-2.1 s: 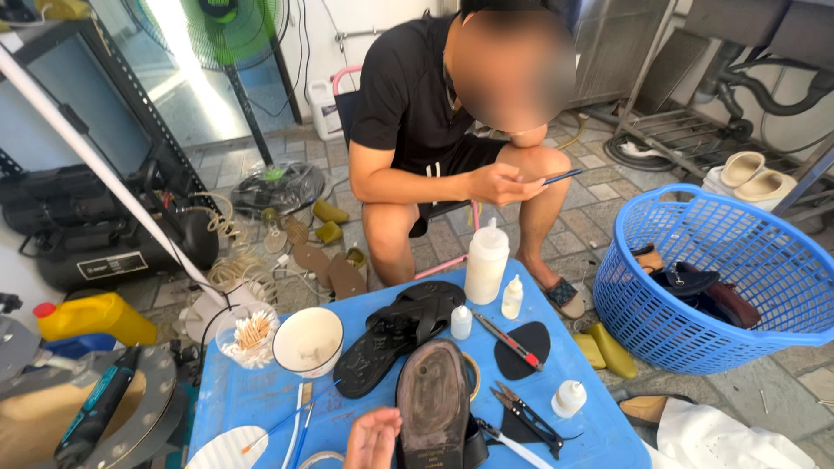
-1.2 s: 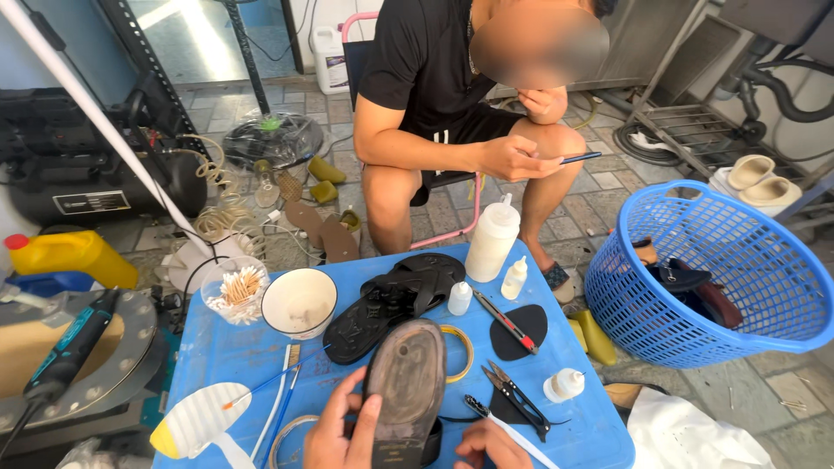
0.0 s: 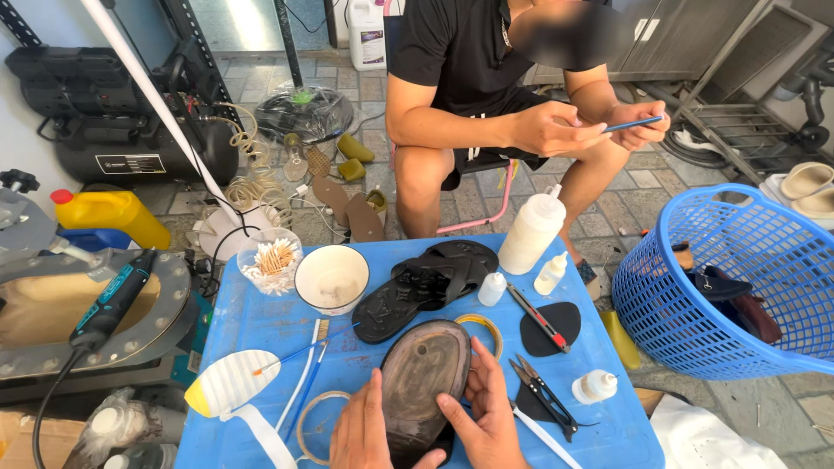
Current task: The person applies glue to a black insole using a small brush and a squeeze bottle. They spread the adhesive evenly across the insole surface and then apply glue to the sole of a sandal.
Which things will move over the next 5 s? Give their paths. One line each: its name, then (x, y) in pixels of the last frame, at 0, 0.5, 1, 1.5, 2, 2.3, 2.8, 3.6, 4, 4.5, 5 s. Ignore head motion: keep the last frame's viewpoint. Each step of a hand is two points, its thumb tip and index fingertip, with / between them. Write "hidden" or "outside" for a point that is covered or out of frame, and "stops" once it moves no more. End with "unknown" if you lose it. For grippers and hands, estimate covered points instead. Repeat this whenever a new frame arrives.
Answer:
black sandal with worn brown sole: (417, 406) (422, 405) (413, 398) (412, 411) (410, 431) (410, 430) (408, 428) (415, 414) (386, 407) stops
white toothbrush with black bristles: (542, 435) (542, 435) (512, 398) (510, 395) (476, 354) (489, 353) (503, 351) (516, 353) (489, 374) (490, 349) (478, 357)
thin whitish tape roll: (323, 427) (323, 427) (323, 427) (332, 441) outside (310, 439) (335, 409) (333, 393) stops
left hand: (437, 452)/(370, 370) (438, 455)/(374, 366) (393, 424)/(358, 373) (333, 454)/(340, 396) outside/(330, 405) (340, 457)/(301, 380) (365, 407)/(345, 369) (399, 373)/(382, 345) (443, 372)/(437, 358) (470, 357)/(461, 347) (463, 354)/(460, 349)
right hand: (441, 399)/(473, 341) (460, 426)/(485, 367) (529, 428)/(515, 406) (511, 408)/(514, 388) (449, 357)/(475, 366) (455, 360)/(485, 369) (462, 359)/(485, 361) (517, 341)/(491, 331) (493, 350)/(462, 322) (475, 366)/(457, 327) (467, 372)/(460, 329)

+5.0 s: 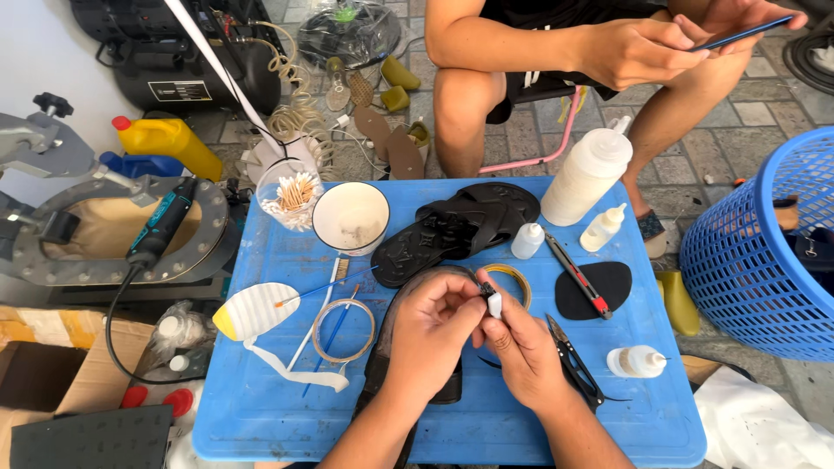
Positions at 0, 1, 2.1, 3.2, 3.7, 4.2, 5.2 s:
white toothbrush with black bristles: (494, 307) (506, 322) (492, 308) (512, 354) (492, 301) (501, 329) (491, 345)
left hand: (482, 303)/(480, 298) (483, 295)/(483, 293) (475, 302)/(482, 305) (474, 318)/(476, 299) (481, 308)/(475, 292) (485, 311)/(475, 307) (477, 315)/(473, 299)
right hand: (487, 323)/(484, 277) (510, 305)/(502, 301) (498, 321)/(493, 313) (500, 309)/(495, 323) (493, 320)/(498, 308) (498, 322)/(504, 317) (494, 327)/(486, 326)

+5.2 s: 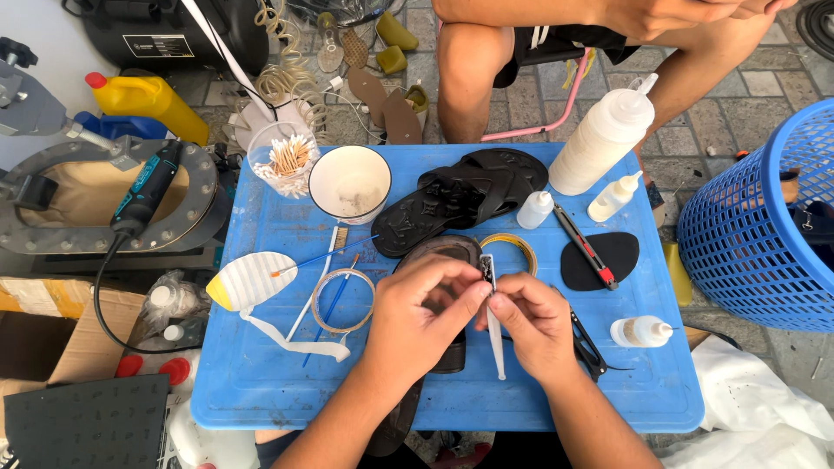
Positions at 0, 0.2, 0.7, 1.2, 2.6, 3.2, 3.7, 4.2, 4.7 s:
white toothbrush with black bristles: (494, 319) (500, 324) (508, 323) (468, 362) (470, 368) (464, 373) (461, 377) (438, 336) (439, 379)
black thread snips: (586, 349) (586, 349) (586, 349) hidden (542, 316) (470, 354) (460, 352) (453, 346) (546, 293)
left hand: (481, 290)/(477, 273) (482, 292)/(485, 286) (466, 283)/(471, 276) (444, 322)/(446, 303) (429, 342)/(426, 328) (441, 352)/(434, 334) (445, 347)/(432, 334) (439, 341)/(426, 328) (407, 340)/(405, 314)
right hand: (496, 301)/(488, 300) (495, 303)/(492, 298) (510, 295)/(488, 300) (510, 302)/(511, 286) (514, 336)/(518, 320) (466, 372)/(452, 343) (459, 374)/(452, 342) (446, 364)/(445, 331) (540, 300)/(550, 272)

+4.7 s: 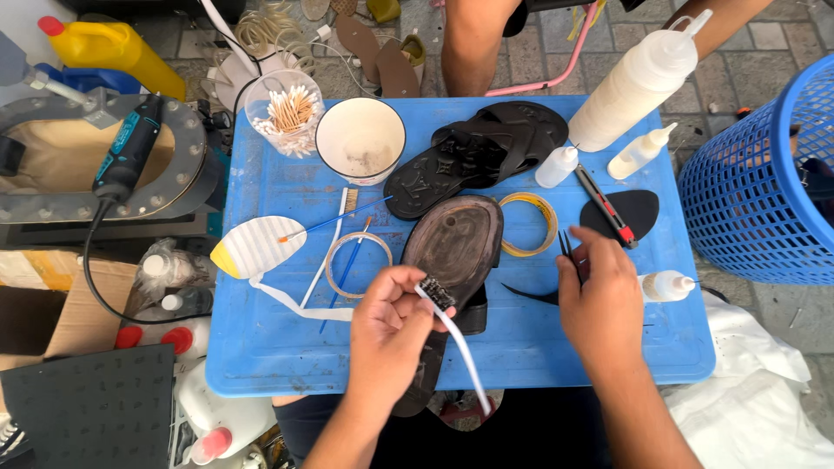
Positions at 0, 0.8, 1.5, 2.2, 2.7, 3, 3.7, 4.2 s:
black sandal with worn brown sole: (446, 267) (446, 267) (446, 267) (446, 267) (455, 288) (468, 283) (443, 290) (442, 283)
white toothbrush with black bristles: (459, 341) (484, 268) (498, 330) (550, 313) (571, 246) (562, 243) (584, 263) (584, 263)
black thread snips: (569, 254) (600, 260) stops
left hand: (430, 304)/(427, 277) (463, 261)/(467, 227) (468, 304)/(484, 284) (468, 316)/(449, 269) (494, 325)/(423, 232) (501, 326)/(435, 234) (466, 330)/(425, 244) (469, 327)/(429, 249)
right hand: (563, 261)/(575, 233) (491, 287)/(489, 274) (508, 346)/(492, 336) (562, 340)/(562, 326) (584, 273)/(584, 248) (573, 265)/(577, 249) (733, 264)/(747, 260) (638, 238)/(646, 219)

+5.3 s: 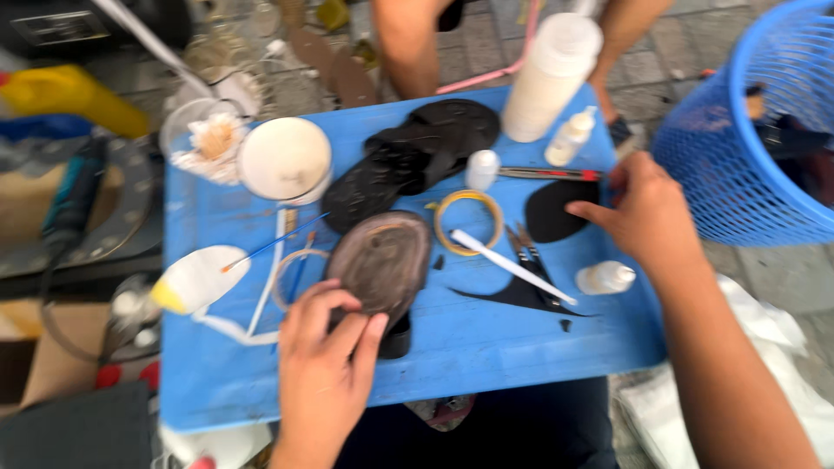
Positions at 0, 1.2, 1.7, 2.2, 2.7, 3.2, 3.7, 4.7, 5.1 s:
black sandal with worn brown sole: (371, 287) (349, 285) (342, 295) stops
black oval insole pad: (562, 210) (608, 202) (527, 321) (434, 354) (439, 333) hidden hidden (430, 381) (430, 381)
large squeeze bottle of glue: (550, 78) (550, 78) (550, 78) (550, 78) (606, 13) (514, 392) (523, 383) (506, 405) (494, 403)
left hand: (382, 322)/(366, 315) (331, 339)/(311, 253) (423, 365)/(407, 299) (442, 356)/(434, 321) (441, 347)/(427, 326) (488, 427)/(493, 373) (485, 379)/(486, 360) (494, 387)/(487, 374) (479, 376)/(468, 367)
right hand: (574, 212)/(621, 184) (643, 175)/(645, 154) (573, 296)/(563, 261) (576, 57)/(616, 24) (608, 32)/outside (506, 428)/(488, 335) (521, 428)/(508, 334) (467, 423)/(526, 361) (458, 430)/(503, 351)

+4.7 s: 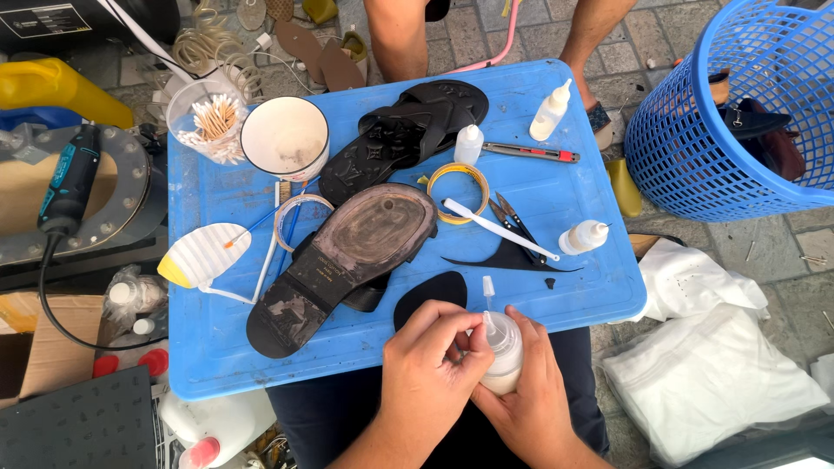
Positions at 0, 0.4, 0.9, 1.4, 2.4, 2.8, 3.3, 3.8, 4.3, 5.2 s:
large squeeze bottle of glue: (498, 353) (487, 354) (482, 346) (481, 346) (484, 340) (489, 336) (485, 338) stops
left hand: (486, 333)/(479, 320) (472, 326)/(462, 317) (466, 315)/(461, 304) (436, 314)/(432, 299) (438, 326)/(430, 323) (444, 313)/(440, 299) (446, 315)/(432, 305) (431, 295)/(425, 295) (437, 317)/(444, 287) (422, 275)/(424, 280)
right hand: (463, 375)/(514, 312) (455, 382)/(493, 307) (452, 378)/(475, 299) (456, 380)/(470, 301) (462, 379)/(470, 297) (465, 371)/(475, 291) (461, 369)/(476, 293) (468, 389)/(462, 296) (470, 390)/(461, 302) (468, 391)/(464, 288)

